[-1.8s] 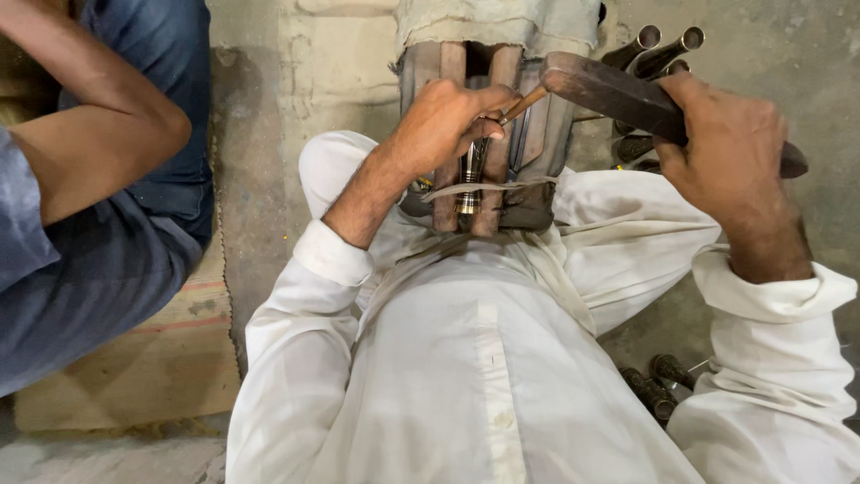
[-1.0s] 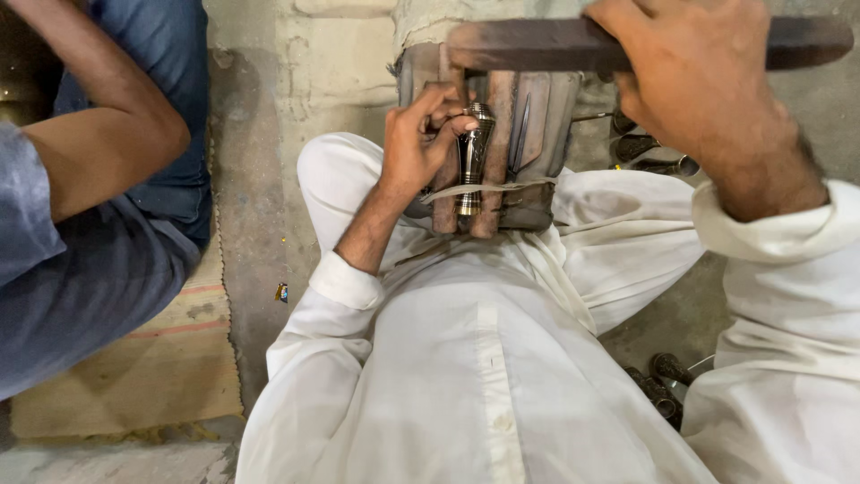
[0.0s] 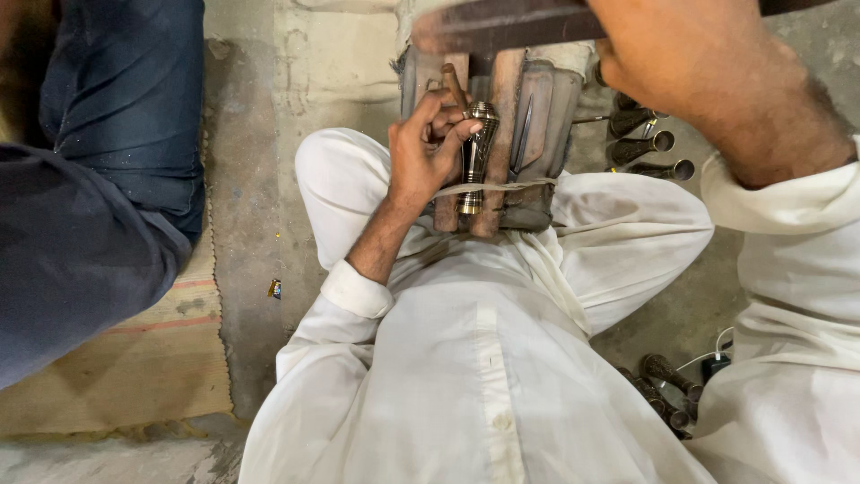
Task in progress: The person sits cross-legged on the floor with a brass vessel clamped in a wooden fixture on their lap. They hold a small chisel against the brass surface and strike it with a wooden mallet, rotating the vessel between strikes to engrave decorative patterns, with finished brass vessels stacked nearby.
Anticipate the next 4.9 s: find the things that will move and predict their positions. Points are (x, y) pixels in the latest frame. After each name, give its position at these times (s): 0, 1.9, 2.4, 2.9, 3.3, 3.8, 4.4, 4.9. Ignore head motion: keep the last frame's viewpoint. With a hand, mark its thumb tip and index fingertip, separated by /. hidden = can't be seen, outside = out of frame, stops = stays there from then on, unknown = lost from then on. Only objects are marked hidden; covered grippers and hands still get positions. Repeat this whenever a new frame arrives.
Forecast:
dark wooden mallet: hidden hidden hidden hidden (537, 75) (561, 153) (618, 136) (590, 158)
small chisel: (457, 91) (448, 86) (430, 95) (419, 99) (397, 88) (504, 82) (528, 115) (458, 54)
left hand: (475, 123)/(461, 95) (465, 113)/(455, 87) (458, 119)/(441, 98) (446, 118)/(430, 102) (428, 114)/(417, 93) (493, 113)/(499, 78) (505, 131)/(519, 108) (465, 91)/(470, 72)

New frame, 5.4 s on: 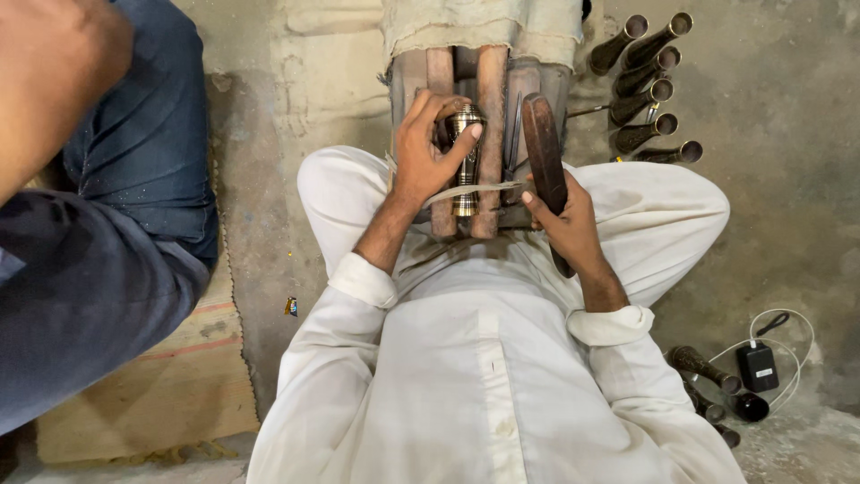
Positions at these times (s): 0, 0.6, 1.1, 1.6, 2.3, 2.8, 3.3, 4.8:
dark wooden mallet: (548, 177) (592, 195) (812, 196) (615, 196) (700, 357) (684, 242) hidden hidden
engraved brass vessel: (466, 159) (459, 173) (456, 180) (448, 176) (455, 152) (461, 145) (454, 144) (460, 148)
left hand: (476, 125)/(465, 103) (462, 128)/(455, 108) (468, 138)/(457, 113) (464, 133)/(447, 105) (462, 119)/(448, 94) (465, 111)/(454, 87) (463, 113)/(447, 83) (453, 97)/(455, 82)
right hand: (522, 190)/(528, 173) (567, 213)/(570, 192) (749, 210)/(777, 188) (581, 236)/(586, 209) (667, 372)/(664, 345) (650, 296)/(652, 280) (589, 159)/(597, 149) (540, 166)/(539, 115)

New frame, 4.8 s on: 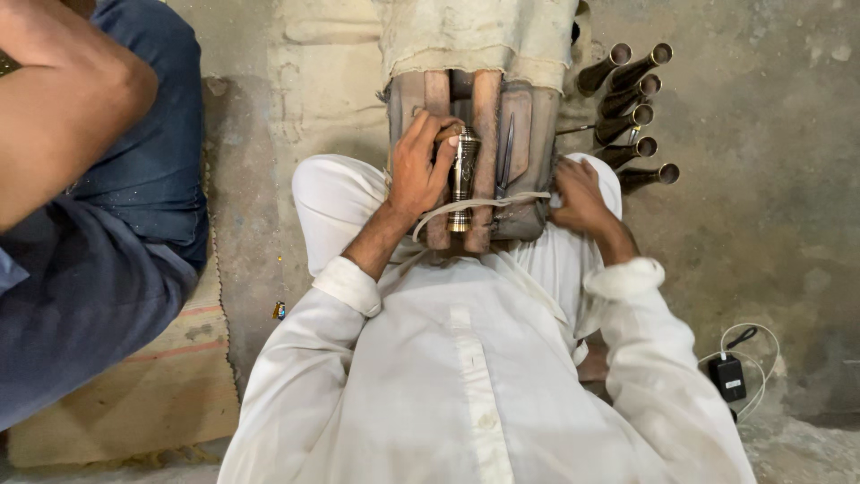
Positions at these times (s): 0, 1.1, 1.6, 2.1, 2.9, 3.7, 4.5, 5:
dark wooden mallet: hidden hidden hidden hidden hidden (621, 265) (551, 178) (570, 133)
small chisel: hidden hidden hidden (447, 133) (431, 133) (403, 123) (429, 152) (449, 166)
engraved brass vessel: (462, 180) (434, 200) (448, 192) (452, 181) stops
left hand: (456, 134)/(458, 121) (458, 123)/(454, 104) (455, 134)/(454, 120) (465, 154)/(451, 121) (465, 164)/(437, 117) (413, 146)/(418, 128) (450, 176)/(435, 160) (462, 183)/(453, 163)
right hand: (534, 195)/(533, 149) (526, 198)/(541, 181) (541, 207)/(552, 183) (525, 178)/(526, 161) (602, 201)/(609, 188) (596, 276)/(592, 265) (543, 212)/(538, 197) (557, 138)/(555, 110)

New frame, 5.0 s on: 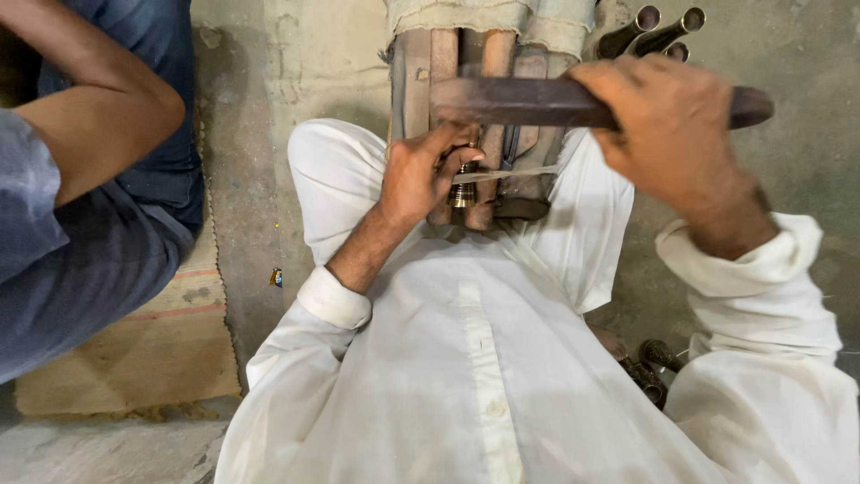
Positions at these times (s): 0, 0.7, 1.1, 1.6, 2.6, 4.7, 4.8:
dark wooden mallet: (598, 104) (622, 90) (573, 94) (592, 40) (631, 44) (514, 28) (511, 3)
small chisel: (464, 132) (485, 123) (430, 117) (448, 113) (461, 109) (430, 106) (431, 105)
left hand: (477, 152)/(469, 129) (478, 153)/(474, 121) (457, 142)/(440, 124) (467, 139)/(449, 123) (474, 141)/(459, 111) (457, 134)/(442, 117) (459, 136)/(444, 121)
right hand: (582, 108)/(584, 77) (627, 119)/(621, 76) (565, 119)/(578, 86) (587, 58)/(560, 23) (626, 67)/(605, 23) (555, 28)/(538, 7) (558, 30)/(550, 4)

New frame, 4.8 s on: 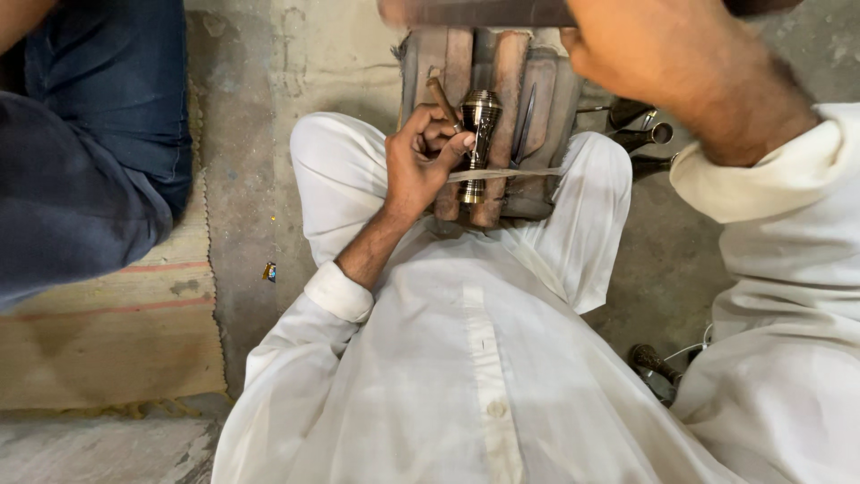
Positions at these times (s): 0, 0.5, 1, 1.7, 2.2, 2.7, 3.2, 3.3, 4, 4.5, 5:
dark wooden mallet: (537, 8) (601, 82) (626, 143) (656, 108) (637, 133) (624, 134) (635, 110) (644, 114) (657, 129) (641, 134) (633, 135)
small chisel: (445, 104) (483, 86) (539, 123) (535, 117) (531, 120) (477, 104) (502, 131) (502, 126) (528, 126) (539, 121) (540, 120)
left hand: (470, 137)/(456, 120) (489, 130)/(484, 102) (511, 147)/(521, 120) (514, 144)/(514, 119) (510, 146)/(515, 118) (491, 135)/(477, 110) (500, 148)/(494, 126) (499, 145)/(494, 120) (505, 144)/(512, 123) (512, 147)/(523, 121) (513, 148)/(519, 125)
right hand: (581, 38)/(575, 13) (591, 121)/(608, 82) (624, 167)/(640, 141) (630, 157)/(653, 132) (640, 150)/(651, 119) (626, 158)/(635, 125) (640, 115)/(643, 88) (642, 118)/(646, 90) (653, 139)/(662, 101) (639, 157)/(655, 123) (624, 166)/(644, 137)

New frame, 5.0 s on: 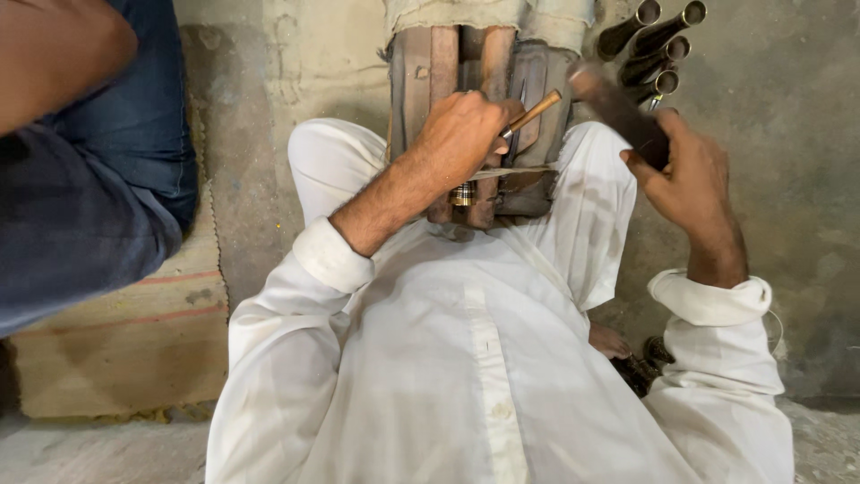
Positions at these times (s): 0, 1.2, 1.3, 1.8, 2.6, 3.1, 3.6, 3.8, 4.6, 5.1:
dark wooden mallet: (632, 124) (632, 113) (629, 119) (637, 98) (599, 73) (634, 60) (647, 67) (659, 74) (633, 53) (619, 84)
small chisel: (531, 114) (518, 116) (516, 116) (501, 105) (442, 112) (464, 104) (482, 119) (496, 108) (478, 104) (454, 110)
left hand: (505, 145)/(509, 122) (497, 140)/(502, 119) (494, 138)/(498, 118) (492, 135)/(486, 111) (467, 132)/(447, 123) (483, 133)/(464, 112) (485, 133)/(478, 109) (492, 133)/(487, 102) (480, 136)/(473, 101) (471, 132)/(452, 122)
right hand: (624, 156)/(643, 124) (641, 138)/(650, 112) (636, 136)/(643, 105) (632, 108)/(643, 78) (606, 70)/(603, 49) (622, 69)/(615, 39) (644, 86)/(641, 47) (662, 97)/(652, 50) (635, 87)/(644, 56) (612, 103)/(608, 59)

